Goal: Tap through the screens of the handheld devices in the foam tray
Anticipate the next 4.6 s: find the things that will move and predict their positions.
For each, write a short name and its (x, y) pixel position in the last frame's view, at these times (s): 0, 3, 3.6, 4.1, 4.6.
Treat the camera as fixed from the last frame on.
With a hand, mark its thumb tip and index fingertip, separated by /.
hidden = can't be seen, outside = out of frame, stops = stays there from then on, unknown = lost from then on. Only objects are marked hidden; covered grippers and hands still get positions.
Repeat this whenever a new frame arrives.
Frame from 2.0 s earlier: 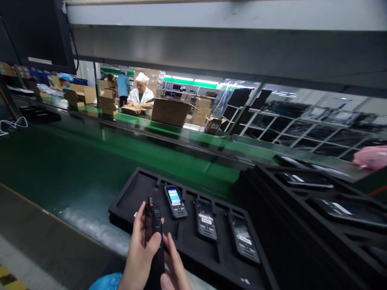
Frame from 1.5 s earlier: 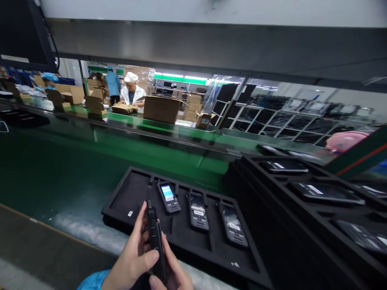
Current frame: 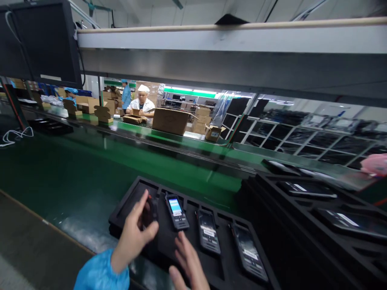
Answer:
black handheld device: (149, 211) (138, 203) stops
black handheld device: (177, 212) (155, 258) (158, 249) (160, 248) hidden
left hand: (155, 219)/(145, 191) (157, 252)/(148, 214) (154, 241)/(154, 215) (149, 215)/(166, 227) unknown
right hand: (179, 262)/(181, 235) outside/(161, 251) unknown

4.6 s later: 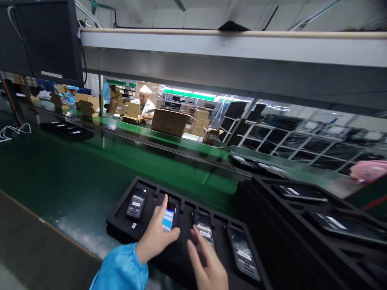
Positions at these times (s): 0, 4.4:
right hand: (187, 243)/(189, 228) (213, 263)/(208, 247)

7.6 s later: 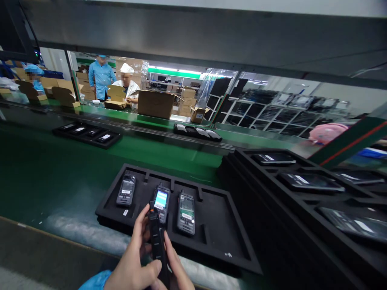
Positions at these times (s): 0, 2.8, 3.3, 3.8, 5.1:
black handheld device: (158, 246) hidden hidden (219, 214) (219, 214)
black foam tray with four devices: (86, 135) (111, 142) (96, 156) (78, 166) (78, 166)
left hand: (161, 255)/(146, 206) (122, 151)/(117, 149) (123, 168)/(115, 167) (129, 212)/(130, 201) (124, 208)/(128, 200)

